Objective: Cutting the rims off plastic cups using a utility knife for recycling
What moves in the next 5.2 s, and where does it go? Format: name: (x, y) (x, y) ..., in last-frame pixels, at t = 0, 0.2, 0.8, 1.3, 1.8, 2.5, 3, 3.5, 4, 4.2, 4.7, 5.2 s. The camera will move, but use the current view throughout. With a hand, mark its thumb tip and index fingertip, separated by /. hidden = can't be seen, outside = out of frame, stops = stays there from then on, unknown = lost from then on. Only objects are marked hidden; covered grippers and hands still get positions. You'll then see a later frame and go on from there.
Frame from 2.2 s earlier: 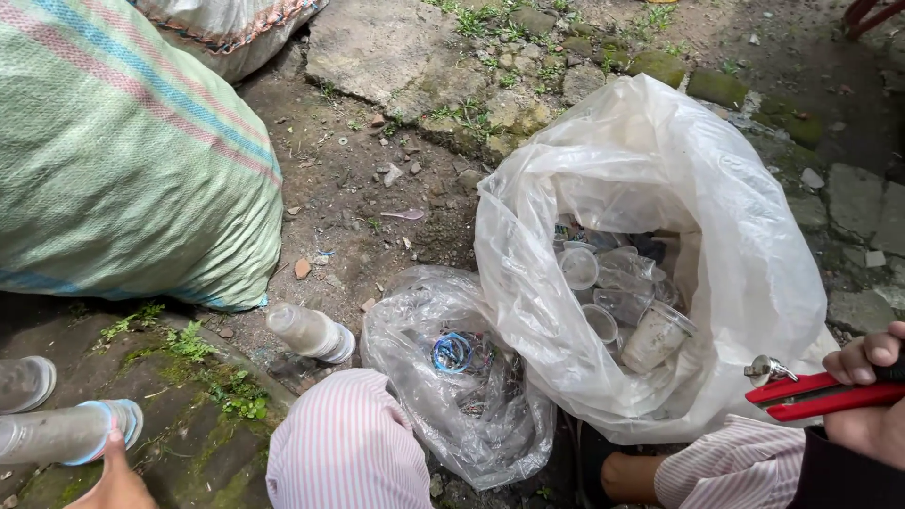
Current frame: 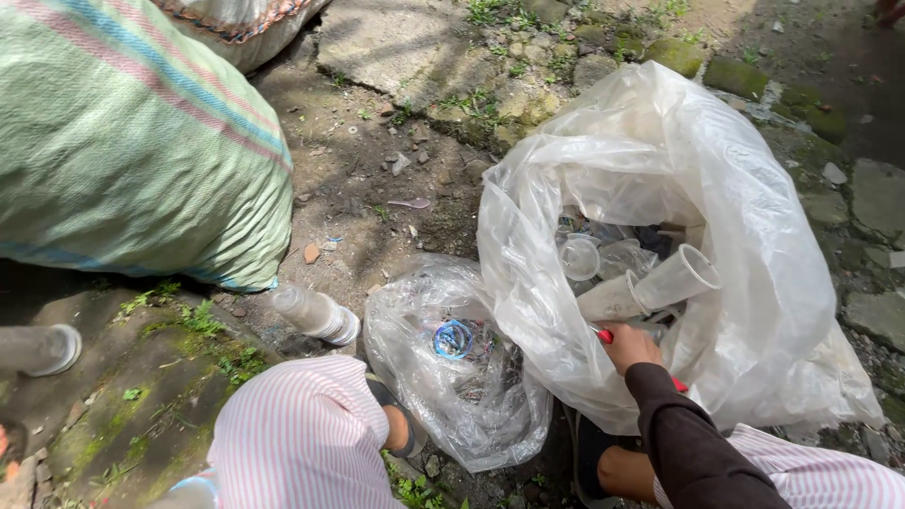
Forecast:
red utility knife: (636, 356) (617, 335) (658, 279) (657, 324) (629, 310) (819, 249) (644, 312) (561, 403) (542, 420) (536, 410) (504, 430) (505, 402)
clear plastic cup: (676, 279) (698, 289) (680, 269) (616, 325) (597, 315) (710, 236) (567, 302) (449, 413) (440, 428) (446, 425) (428, 375) (417, 358)
right hand: (607, 338)/(606, 340) (614, 339)/(615, 336) (656, 288)/(667, 287) (633, 321)/(636, 316) (614, 312)/(632, 329) (785, 243)/(777, 245) (632, 305)/(621, 292) (535, 425)/(535, 370) (506, 434)/(512, 413) (508, 424)/(503, 397) (479, 396)/(466, 380) (471, 405)/(490, 394)

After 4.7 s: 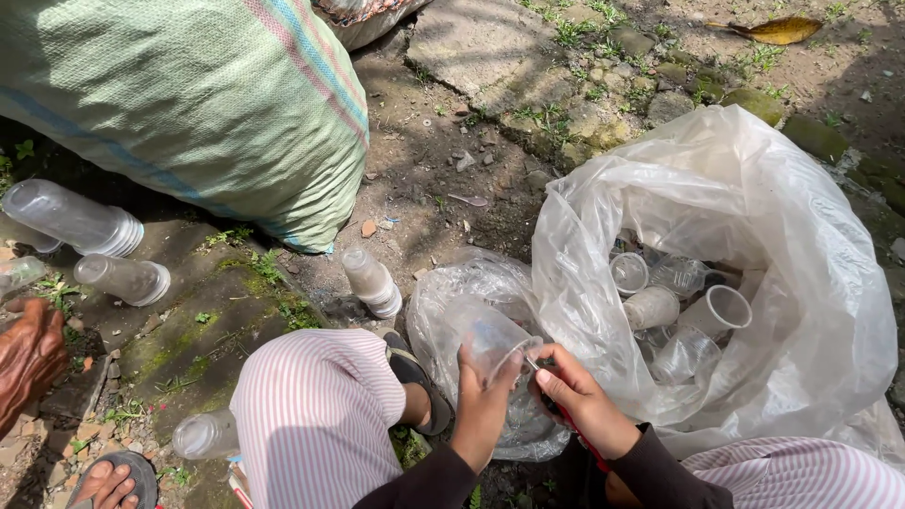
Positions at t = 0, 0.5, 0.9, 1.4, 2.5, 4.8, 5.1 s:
red utility knife: (563, 411) (564, 387) (575, 382) (613, 360) (596, 338) (898, 365) (719, 403)
clear plastic cup: (495, 346) (480, 332) (477, 336) (482, 346) (512, 370) hidden hidden
left hand: (517, 373)/(468, 336) (483, 360)/(458, 341) (480, 369)/(463, 346) (481, 380)/(452, 360) (491, 388)/(498, 336) unknown
right hand: (543, 375)/(531, 358) (529, 384)/(549, 377) (534, 377)/(551, 369) (558, 359)/(558, 345) (569, 338)/(570, 295) (877, 312)/(870, 304) (678, 394)/(641, 362)

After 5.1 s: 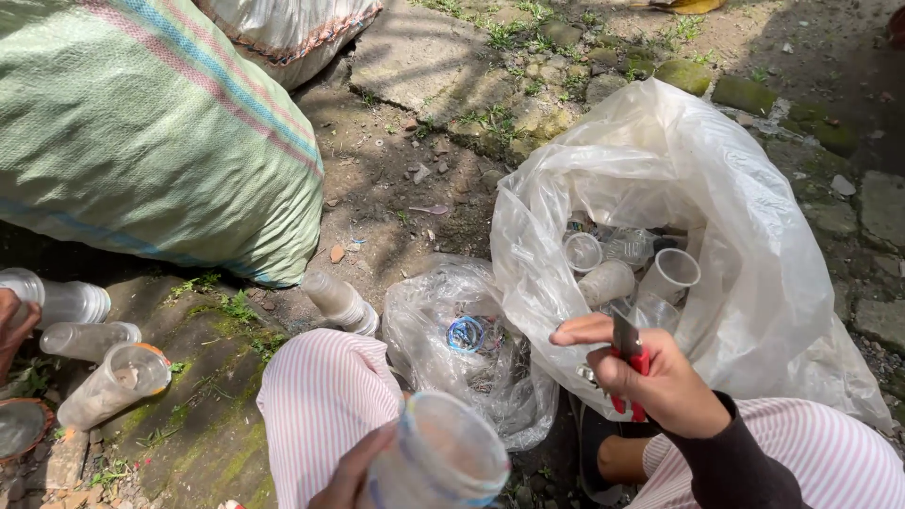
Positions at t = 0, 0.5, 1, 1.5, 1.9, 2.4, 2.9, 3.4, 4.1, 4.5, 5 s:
red utility knife: (635, 365) (642, 375) (750, 291) (632, 346) (549, 372) (538, 359) (538, 386) (548, 400) (555, 401) (537, 392) (540, 388)
blue-rimmed clear plastic cup: hidden (567, 362) (512, 365) (475, 372) (467, 367) (456, 365) (443, 399) (450, 404) (465, 400) (460, 401) (465, 414)
stack of dirty plastic cups: hidden (574, 351) (653, 271) (604, 319) stops
right hand: (597, 363)/(566, 340) (594, 403)/(594, 373) (687, 291)/(703, 299) (597, 327)/(594, 343) (523, 376)/(539, 374) (510, 365)/(523, 362) (499, 389)/(516, 379) stops

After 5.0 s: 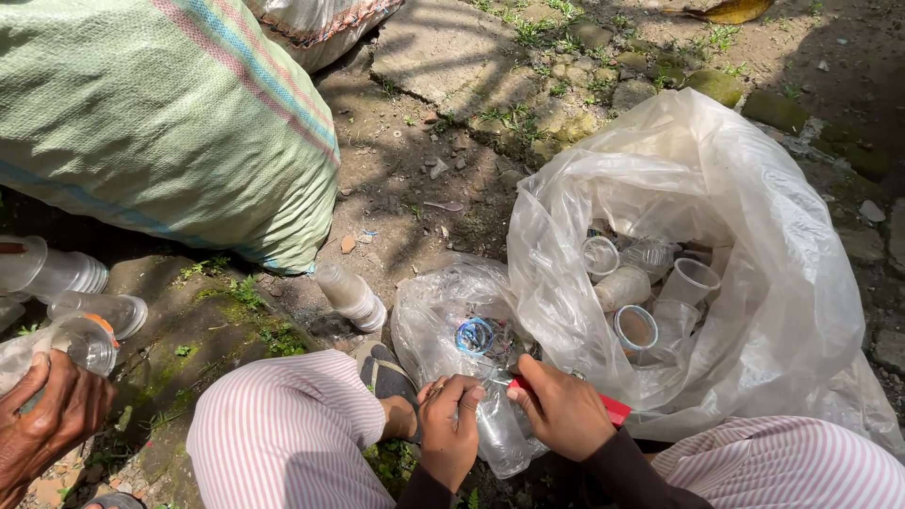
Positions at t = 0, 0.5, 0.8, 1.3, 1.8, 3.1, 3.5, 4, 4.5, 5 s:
red utility knife: (559, 394) (553, 395) (565, 402) (548, 377) (542, 375) (559, 378) (571, 389) (561, 398) (559, 407) (563, 407)
blue-rimmed clear plastic cup: (499, 428) (496, 421) (490, 439) (487, 433) (493, 410) (485, 398) (491, 424) (486, 379) (490, 395) (503, 406)
left hand: (479, 392)/(483, 393) (481, 385)/(476, 388) (462, 392)/(462, 396) (462, 370)/(472, 374) (492, 392)/(487, 389) (487, 393)/(479, 393) (490, 405)/(488, 397) (511, 396)/(467, 350) (512, 443)/(499, 367) (524, 433)/(503, 372)
right hand: (512, 391)/(529, 385) (500, 397)/(514, 384) (518, 386)/(530, 379) (514, 387)/(520, 393) (529, 388)/(527, 361) (539, 378)/(540, 365) (528, 399)/(505, 359) (524, 392)/(502, 361) (539, 416)/(523, 360) (543, 418)/(523, 363)

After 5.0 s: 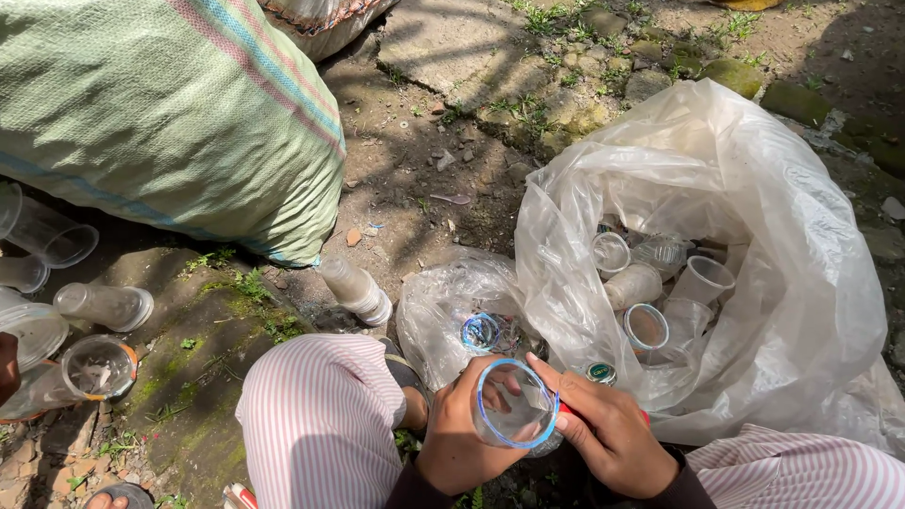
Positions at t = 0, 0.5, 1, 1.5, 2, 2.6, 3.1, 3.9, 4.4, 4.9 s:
red utility knife: (573, 407) (586, 412) (585, 420) (581, 426) (581, 432) (587, 438) (568, 373) (546, 394) stops
blue-rimmed clear plastic cup: (512, 404) (503, 411) (509, 424) (518, 440) (514, 449) (523, 460) (486, 341) (477, 346) (483, 343) (473, 350)
left hand: (533, 432)/(512, 371) (532, 449)/(519, 393) (525, 478)/(530, 417) (526, 500)/(538, 440) (519, 506)/(541, 443) (514, 472)/(542, 437) (407, 373)/(468, 338) (499, 354)/(499, 348) (511, 379)/(512, 352) (509, 377)/(510, 361)
right hand: (552, 418)/(533, 362) (560, 424)/(540, 366) (563, 437)/(532, 385) (558, 442)/(526, 397) (557, 450)/(521, 405) (562, 457)/(521, 406) (552, 374)/(542, 337) (531, 394)/(536, 346) (532, 397)/(536, 374) (532, 400)/(534, 382)

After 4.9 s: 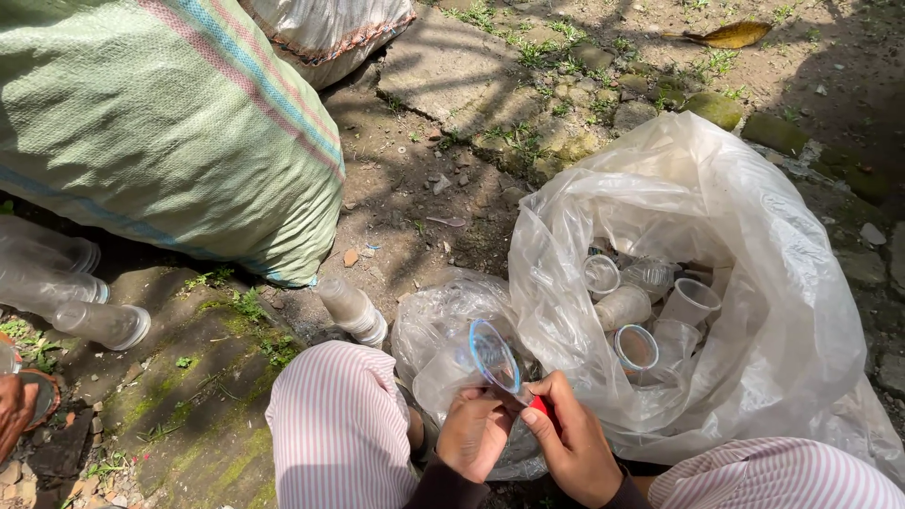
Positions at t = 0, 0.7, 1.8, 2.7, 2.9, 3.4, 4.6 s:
red utility knife: (539, 406) (546, 407) (542, 403) (558, 404) (558, 400) (543, 415) (562, 401)
blue-rimmed clear plastic cup: (470, 366) (471, 365) (481, 356) (494, 363) (493, 366) (479, 371) (490, 366)
left hand: (504, 393)/(506, 378) (512, 395)/(514, 374) (495, 383)/(501, 376) (500, 401)/(512, 383) (507, 403)/(509, 391) (497, 386)/(479, 346) (503, 397)/(515, 388)
right hand: (527, 416)/(529, 399) (533, 415)/(533, 375) (524, 403)/(525, 372) (532, 405)/(543, 377) (531, 402)/(533, 360) (517, 412)/(513, 385) (534, 402)/(545, 384)

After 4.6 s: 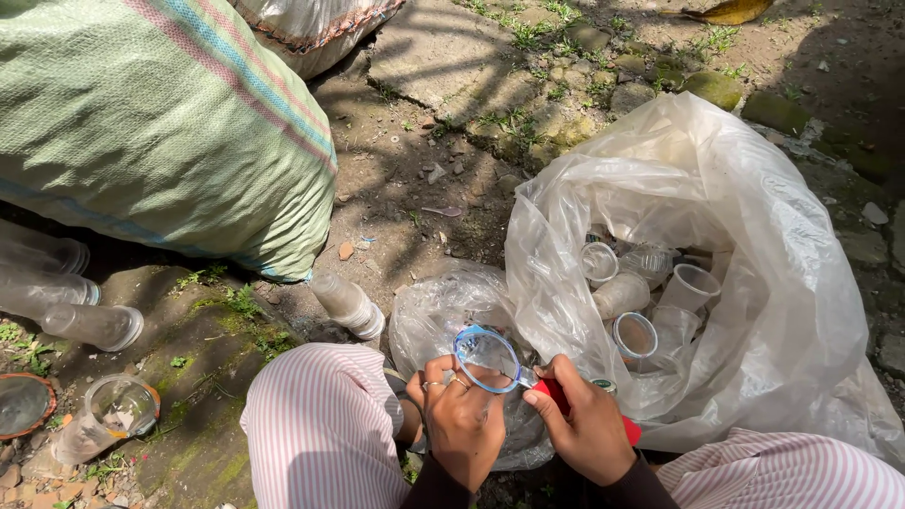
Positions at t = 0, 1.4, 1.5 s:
blue-rimmed clear plastic cup: (485, 363) (487, 363) (499, 378)

